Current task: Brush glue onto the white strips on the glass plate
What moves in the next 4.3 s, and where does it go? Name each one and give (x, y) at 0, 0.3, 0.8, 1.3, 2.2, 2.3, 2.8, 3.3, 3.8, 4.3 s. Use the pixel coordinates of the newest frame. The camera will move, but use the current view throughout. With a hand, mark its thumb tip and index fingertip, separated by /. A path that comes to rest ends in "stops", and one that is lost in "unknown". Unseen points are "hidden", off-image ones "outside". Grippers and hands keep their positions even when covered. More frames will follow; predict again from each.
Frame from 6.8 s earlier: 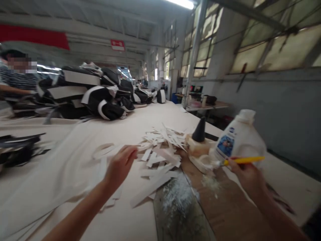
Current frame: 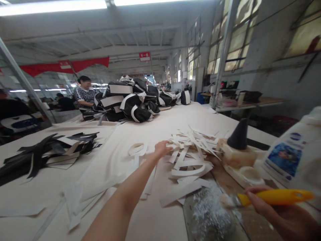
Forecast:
yellow-handled glue brush: (263, 197) (291, 181) (279, 169) (246, 198) (210, 208) (216, 205) (223, 191) (193, 203) (208, 187) (229, 201)
white strip: hidden hidden (186, 165) (192, 216) (188, 219) (189, 218) (189, 215) (179, 210) (190, 212) (194, 221)
left hand: (170, 147)/(167, 143) (173, 145)/(171, 143) (170, 175)/(169, 170) (176, 230)/(179, 226) (177, 231)/(177, 230) (176, 231)/(177, 230) (174, 230)/(176, 228) (169, 221)/(176, 212) outside/(175, 210) outside/(180, 234)
right hand: (248, 194)/(246, 192) (273, 177)/(271, 178) (263, 167)/(266, 172) (236, 193)/(237, 197) (202, 206)/(204, 210) (209, 201)/(211, 206) (216, 187)/(219, 191) (188, 202)/(180, 195) (197, 188)/(199, 175) (216, 197)/(214, 186)

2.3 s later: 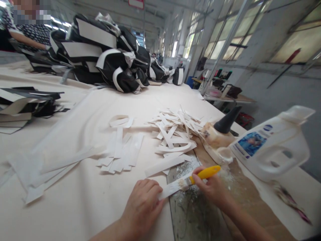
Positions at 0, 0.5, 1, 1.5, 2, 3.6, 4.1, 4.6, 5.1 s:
yellow-handled glue brush: (200, 176) (209, 166) (185, 176) (197, 163) (213, 174) hidden (171, 141) (181, 147) (205, 179)
white strip: (176, 187) (176, 184) (170, 181) (178, 182) (177, 188) (159, 159) (125, 142) stops
white strip: hidden hidden hidden hidden hidden hidden (166, 149) (163, 152) (183, 190)
left hand: (162, 196)/(163, 196) (159, 196)/(161, 195) (158, 191)/(166, 184) (166, 209)/(163, 181) (162, 204)/(163, 198) (147, 173)/(145, 166) (125, 153)/(118, 144) (140, 163)/(141, 150) (160, 197)/(166, 193)
right hand: (195, 173)/(195, 176) (204, 163)/(203, 165) (180, 175)/(172, 169) (187, 163)/(189, 152) (203, 170)/(201, 162) unknown

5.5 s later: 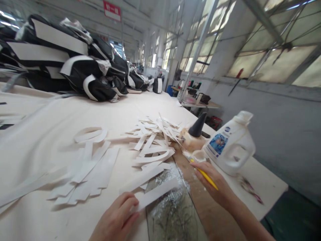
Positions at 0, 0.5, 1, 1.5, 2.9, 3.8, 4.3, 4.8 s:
yellow-handled glue brush: (204, 175) (216, 152) (200, 170) (190, 168) (174, 166) (185, 177) (189, 163) (190, 163)
white strip: (156, 193) (156, 194) (155, 195) (155, 194) (164, 182) (154, 197) stops
right hand: (197, 172)/(191, 164) (210, 149)/(209, 155) (194, 167)/(192, 172) (185, 168)/(185, 171) (164, 167)/(165, 155) (177, 176)/(173, 172) (186, 160)/(186, 164) (186, 160)/(186, 164)

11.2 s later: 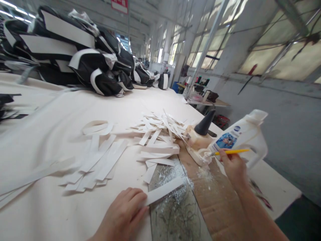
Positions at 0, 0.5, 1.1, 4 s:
yellow-handled glue brush: (229, 152) (232, 160) (191, 173) hidden
white strip: (164, 191) (164, 191) (164, 192) (153, 196)
left hand: (144, 206)/(147, 201) (144, 208)/(147, 205) (144, 209)/(146, 209) (145, 214)/(142, 207)
right hand: (219, 150)/(218, 153) (222, 157)/(223, 165) (184, 174)/(185, 176) unknown

